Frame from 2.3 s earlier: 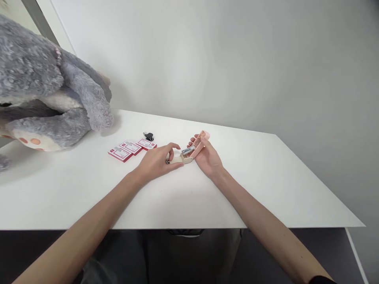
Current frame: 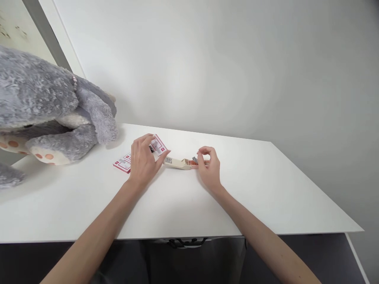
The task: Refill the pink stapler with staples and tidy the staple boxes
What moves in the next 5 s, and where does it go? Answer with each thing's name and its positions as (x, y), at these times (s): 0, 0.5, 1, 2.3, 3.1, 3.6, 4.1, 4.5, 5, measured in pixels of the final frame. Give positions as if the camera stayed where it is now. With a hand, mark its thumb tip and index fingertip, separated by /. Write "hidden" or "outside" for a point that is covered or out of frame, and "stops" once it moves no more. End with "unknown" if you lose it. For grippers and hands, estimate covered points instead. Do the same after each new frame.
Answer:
pink stapler: (186, 163) (205, 162) stops
red and white staple box: (158, 145) (183, 160) (183, 161) (170, 156) (170, 158) (170, 157) (168, 151) (172, 150) (173, 153)
left hand: (168, 151)/(156, 137) (188, 173)/(183, 156) (179, 154)/(177, 151) (166, 148)/(167, 151) (168, 148)/(168, 153) (167, 148)/(166, 152) (162, 144)/(161, 146) (166, 145)/(164, 143) (168, 146)/(166, 143)
right hand: (200, 153)/(200, 152) (184, 161)/(182, 164) (188, 158)/(182, 163) (180, 173)/(176, 167) (180, 174)/(176, 169) (181, 170)/(180, 171) (195, 152)/(196, 156) (189, 158)/(190, 169) (185, 161)/(185, 170)

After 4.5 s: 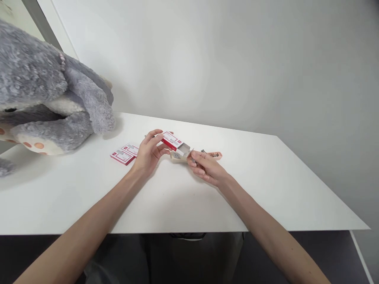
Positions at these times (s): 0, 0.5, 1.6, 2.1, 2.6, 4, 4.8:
red and white staple box: (172, 141) (173, 144) (151, 141) (148, 140) hidden (150, 144) (150, 144)
strip of metal staples: hidden hidden (183, 165) (183, 172) (189, 161) (207, 153) (206, 154)
left hand: (166, 136)/(163, 133) (168, 136)/(166, 134) (151, 128)/(148, 128) (147, 134)/(143, 136) (160, 142)/(163, 137) (177, 156)/(181, 154) (176, 156)/(180, 154)
right hand: (191, 151)/(192, 162) (186, 154)/(187, 163) (184, 161)/(180, 165) (185, 178)/(177, 173) (189, 165)/(183, 160) (210, 154)/(208, 153) (208, 157)/(205, 155)

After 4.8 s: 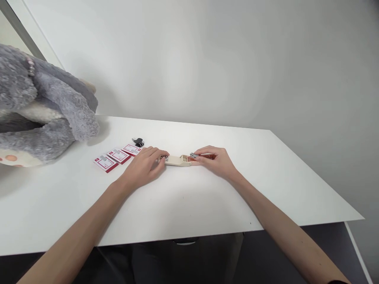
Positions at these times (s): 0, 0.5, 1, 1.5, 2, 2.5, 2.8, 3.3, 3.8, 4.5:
pink stapler: (185, 160) (184, 161) (185, 157) (182, 154) (185, 161) (182, 167) (182, 168) (183, 169) (185, 165) (189, 160)
left hand: (163, 160)/(169, 158) (161, 160)/(166, 159) (165, 159)/(165, 157) (168, 162)/(167, 159) (176, 175)/(175, 165) (176, 175)/(176, 171) (177, 175)/(175, 173) (176, 174)/(175, 173) (179, 175)/(177, 170) (173, 163)/(169, 155)
right hand: (197, 158)/(195, 156) (195, 157)/(192, 157) (209, 138)/(202, 149) (203, 146)/(201, 135) (197, 154)/(196, 143) (185, 169)/(181, 158) (182, 174)/(179, 163) (183, 173)/(180, 163) (184, 171)/(183, 161) (185, 164)/(184, 154)

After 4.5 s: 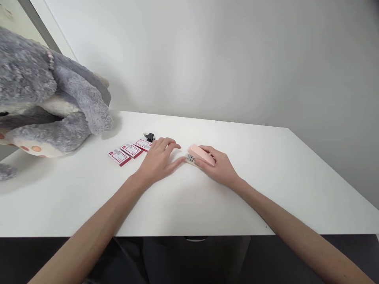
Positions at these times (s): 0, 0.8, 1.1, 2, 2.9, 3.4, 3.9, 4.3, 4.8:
pink stapler: (200, 156) (202, 156) (202, 156) (202, 156) (202, 157) (200, 160) (197, 162) stops
red and white staple box: (144, 144) (144, 144) (147, 147) (149, 152) (151, 155) (172, 167) (178, 166) (185, 167) (185, 168)
red and white staple box: (131, 150) (131, 150) (131, 150) (133, 153) (136, 155) (160, 168) (166, 166) (172, 168) (170, 164)
red and white staple box: (120, 156) (120, 156) (113, 159) (114, 161) (118, 161) (137, 169) (157, 177) (164, 178) (160, 174)
left hand: (185, 158)/(181, 150) (152, 155)/(146, 142) (147, 161)/(144, 146) (144, 166)/(148, 151) (146, 168)/(151, 152) (160, 177)/(165, 161) (174, 178)/(172, 156) (181, 178)/(180, 157) (181, 177)/(174, 150)
right hand: (197, 160)/(196, 150) (221, 141)/(211, 136) (218, 142)/(212, 141) (215, 152)/(208, 145) (208, 155)/(203, 149) (203, 160)/(199, 149) (200, 160)/(196, 150) stops

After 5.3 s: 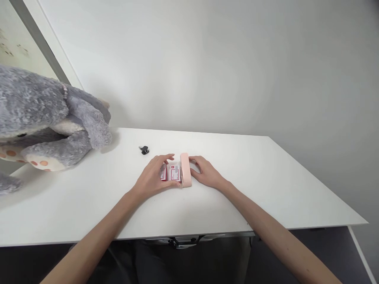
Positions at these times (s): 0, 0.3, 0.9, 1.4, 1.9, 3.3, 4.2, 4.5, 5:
red and white staple box: (163, 172) (158, 165) (157, 171) (156, 170) (157, 168) (175, 173) stops
left hand: (180, 181)/(174, 157) (169, 164)/(164, 156) (152, 165)/(154, 159) (158, 175)/(158, 164) (159, 176)/(158, 161) (177, 186)/(171, 162) (177, 187)/(171, 161) (176, 185)/(170, 161) (151, 163)/(148, 149)

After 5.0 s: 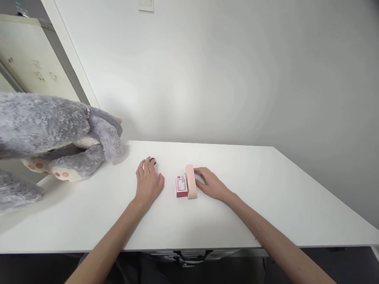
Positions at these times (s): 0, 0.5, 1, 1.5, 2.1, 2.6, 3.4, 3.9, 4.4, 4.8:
pink stapler: (191, 181) (191, 181) (191, 181) (191, 181) (191, 181) (191, 181) (196, 179) (227, 175) (251, 173) (260, 172)
red and white staple box: (182, 185) (182, 185) (182, 185) (182, 185) (182, 185) (186, 182) (192, 179) hidden hidden hidden
black binder clip: (153, 161) (162, 164) (181, 172) (181, 172) (180, 173) (184, 172) (189, 172) (213, 169) (235, 166) hidden
left hand: (160, 174)/(157, 160) (160, 174)/(165, 164) (164, 183)/(180, 169) (164, 183)/(179, 169) (156, 180)/(163, 166) (152, 181)/(155, 171) stops
right hand: (195, 179)/(190, 172) (195, 179)/(190, 172) (196, 179)/(191, 171) (196, 179)/(191, 171) (201, 165)/(196, 164) (165, 184)/(164, 178) (183, 195)/(173, 188) (201, 188)/(196, 181) (227, 182)/(221, 174) (237, 181)/(230, 174)

